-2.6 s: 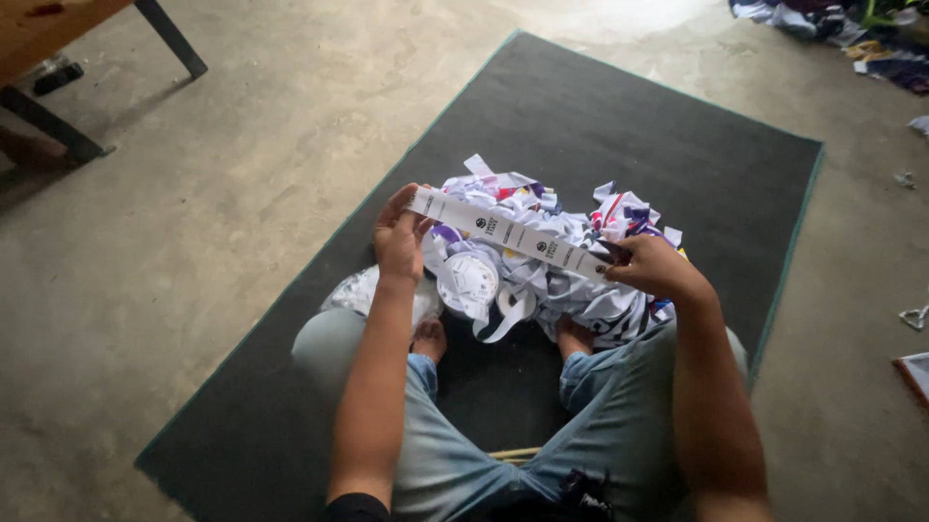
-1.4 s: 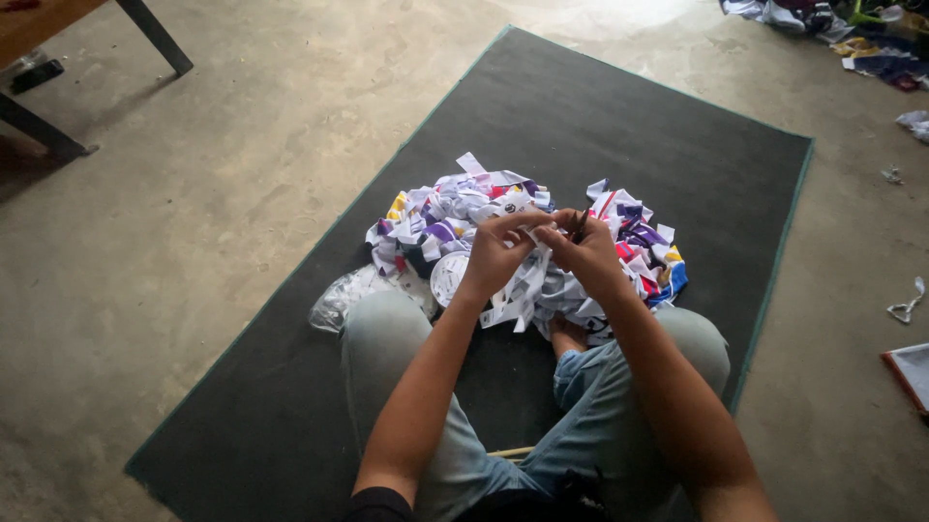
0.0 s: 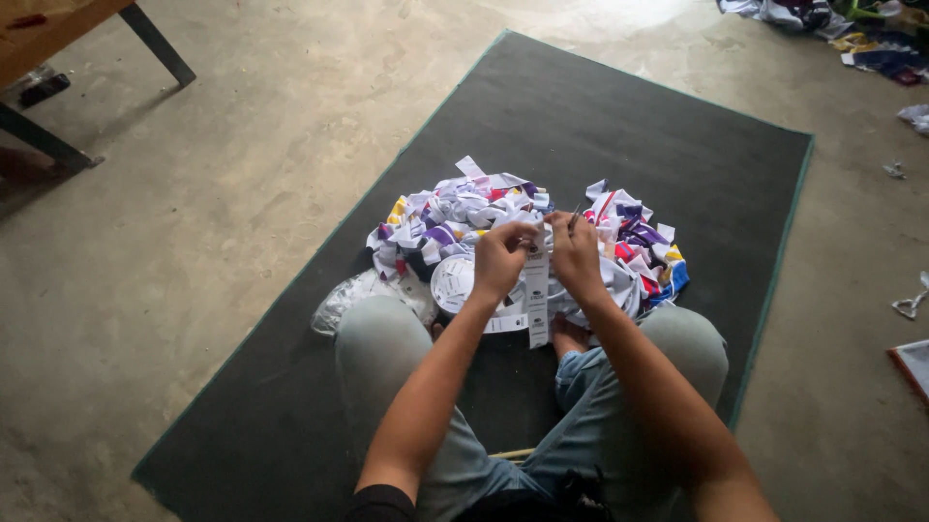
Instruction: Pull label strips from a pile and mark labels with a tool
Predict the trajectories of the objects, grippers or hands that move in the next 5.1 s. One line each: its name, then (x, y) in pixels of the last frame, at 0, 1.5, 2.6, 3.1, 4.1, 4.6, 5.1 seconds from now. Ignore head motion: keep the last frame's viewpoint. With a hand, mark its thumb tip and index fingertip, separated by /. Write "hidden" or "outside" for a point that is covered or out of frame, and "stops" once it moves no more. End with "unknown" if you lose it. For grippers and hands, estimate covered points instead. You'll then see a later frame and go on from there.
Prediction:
white printed label strip: (537, 276) (522, 271) (542, 251) (516, 258) (568, 234) (586, 220) (575, 210)
black thread snips: (572, 225) (518, 197) (566, 218) (543, 274) (626, 186) (674, 176) (655, 175)
left hand: (533, 244)/(543, 232) (524, 230)/(520, 227) (523, 214)/(530, 201) (503, 215)/(498, 209) (554, 261)/(556, 261) (540, 263)/(553, 254) (530, 253)/(548, 241)
right hand: (557, 213)/(544, 221) (549, 226)/(588, 192) (535, 234)/(547, 211) (532, 298)/(507, 278) (611, 196)/(588, 178) (664, 171)/(636, 157) (644, 179)/(621, 161)

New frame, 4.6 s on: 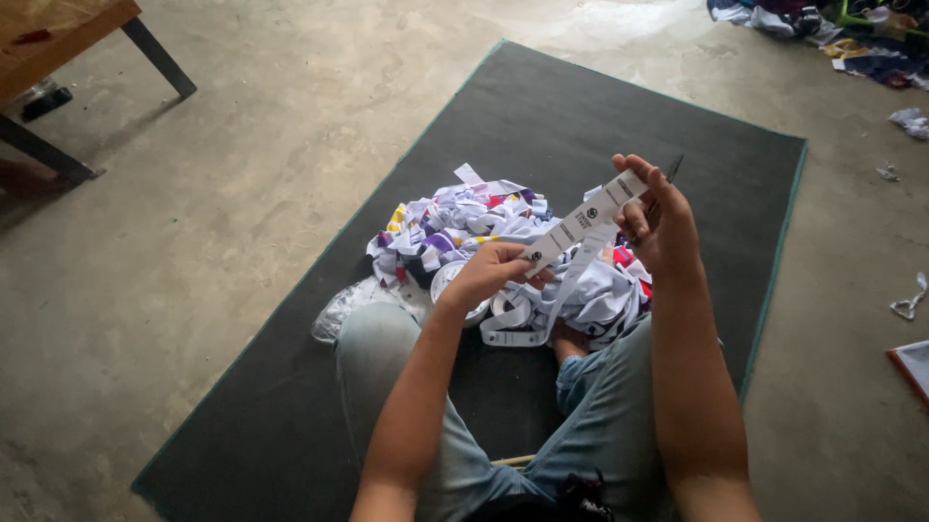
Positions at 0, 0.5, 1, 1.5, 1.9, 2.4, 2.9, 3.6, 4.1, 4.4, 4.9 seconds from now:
white printed label strip: (584, 222) (572, 213) (538, 248) (536, 255) (538, 244) (540, 241) (540, 246) (540, 246) (539, 250) (534, 270) (523, 265)
black thread snips: (669, 177) (651, 177) (569, 210) (562, 231) (570, 213) (574, 214) (576, 217) (573, 217) (581, 214) (577, 216) (574, 218)
left hand: (538, 265)/(551, 256) (528, 256)/(546, 244) (535, 253)/(543, 250) (544, 255)/(543, 256) (547, 258)/(546, 257) (548, 263)/(549, 252) (547, 267)/(548, 243) (547, 263)/(547, 245) (541, 267)/(531, 226) (549, 272)/(558, 251) (538, 258)/(537, 209)
right hand: (660, 172)/(631, 160) (640, 180)/(617, 163) (547, 230)/(532, 209) (538, 246)/(522, 224) (547, 233)/(533, 210) (551, 230)/(539, 208) (551, 229)/(539, 208) (551, 228)/(541, 211) (557, 225)/(549, 209) (555, 227)/(545, 210) (563, 236)/(556, 223)

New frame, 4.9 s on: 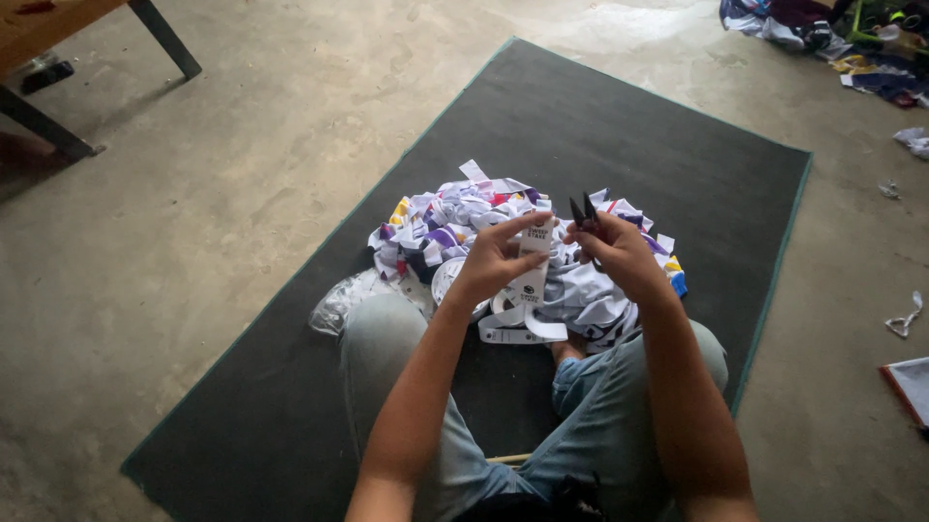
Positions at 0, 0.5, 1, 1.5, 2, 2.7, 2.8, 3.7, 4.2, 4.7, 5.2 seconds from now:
black thread snips: (586, 220) (589, 222) (578, 230) (570, 238) (564, 246) stops
left hand: (548, 259)/(550, 210) (540, 243)/(539, 205) (539, 243)/(540, 203) (547, 258)/(548, 203) (551, 263)/(551, 207) stops
right hand: (574, 238)/(567, 225) (573, 237)/(578, 220) (570, 243)/(577, 244) (569, 241)/(575, 230) (563, 226)/(572, 196) (568, 229)/(570, 196) (569, 228)/(570, 197) (570, 230)/(561, 204) (571, 226)/(560, 208) stops

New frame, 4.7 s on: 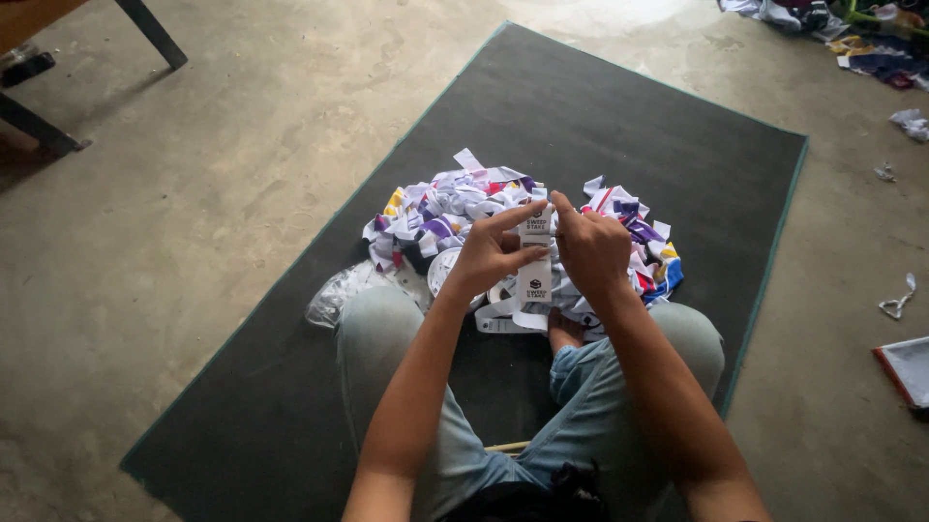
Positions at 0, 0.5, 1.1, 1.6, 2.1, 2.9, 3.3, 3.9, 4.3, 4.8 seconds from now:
right hand: (561, 213)/(553, 197) (558, 215)/(552, 202) (555, 220)/(553, 210) (552, 219)/(556, 217) (551, 216)/(553, 214) (553, 217)/(552, 183) stops

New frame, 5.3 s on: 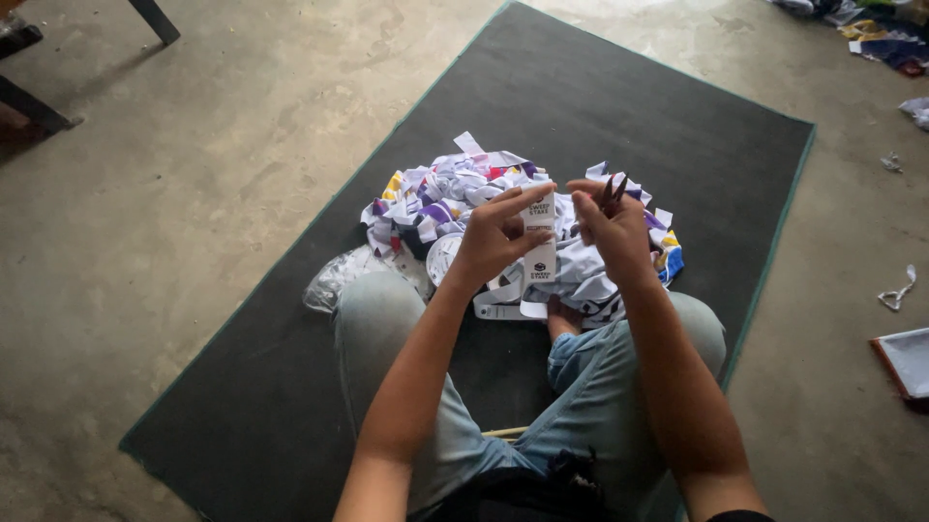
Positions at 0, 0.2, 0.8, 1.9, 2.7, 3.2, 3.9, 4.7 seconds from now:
white printed label strip: (540, 254) (540, 257) (599, 205) (599, 218) (570, 215) (558, 237) (505, 218) (546, 226)
black thread snips: (611, 199) (591, 201) (685, 176) (686, 211) (616, 191) (590, 206) (562, 238) (588, 222)
short white label piece: (539, 207) (539, 212) (492, 230) (451, 265) hidden hidden hidden hidden
left hand: (547, 239)/(548, 184) (550, 240)/(553, 188) (492, 216)/(477, 197) (449, 263)/(440, 249) (543, 195)/(561, 143) (548, 211)/(553, 187) (472, 171)/(475, 158) (544, 208)/(543, 183)
right hand: (577, 196)/(573, 185) (556, 210)/(552, 204) (637, 173)/(641, 174) (633, 205)/(632, 207) (577, 201)/(580, 204) (553, 223)/(562, 221) (540, 267)/(543, 263) (546, 244)/(562, 248)

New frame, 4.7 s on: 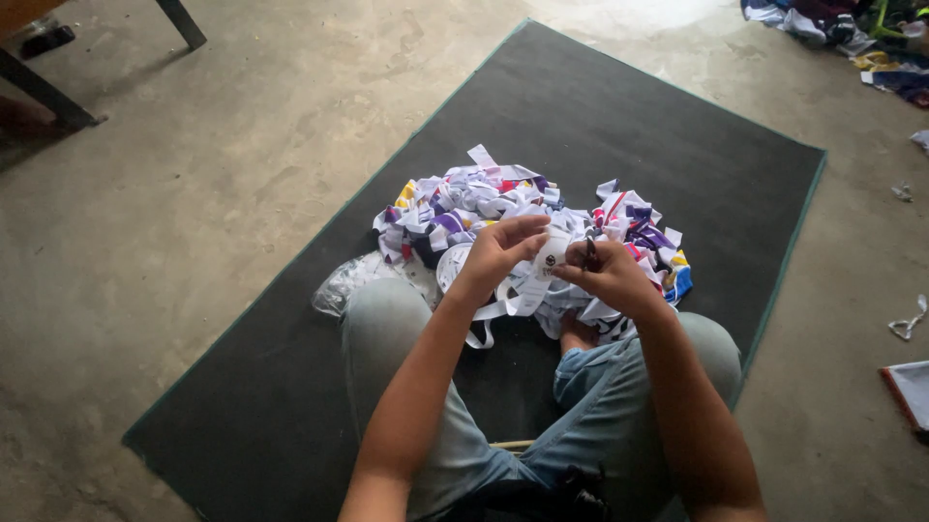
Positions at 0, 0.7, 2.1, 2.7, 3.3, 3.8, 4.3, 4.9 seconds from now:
white printed label strip: (549, 255) (551, 249) (535, 249) (537, 258) (537, 261) (538, 266) (535, 269) (531, 259)
black thread snips: (591, 254) (611, 241) (585, 218) (561, 231) (567, 228) (561, 229) (552, 237) (580, 220)
right hand: (548, 273)/(564, 279) (570, 249)/(569, 240) (571, 243)/(586, 226) (555, 257)/(558, 226) (562, 243)/(560, 225) (560, 248)/(554, 232) (551, 257)/(546, 250) (569, 240)/(573, 222)

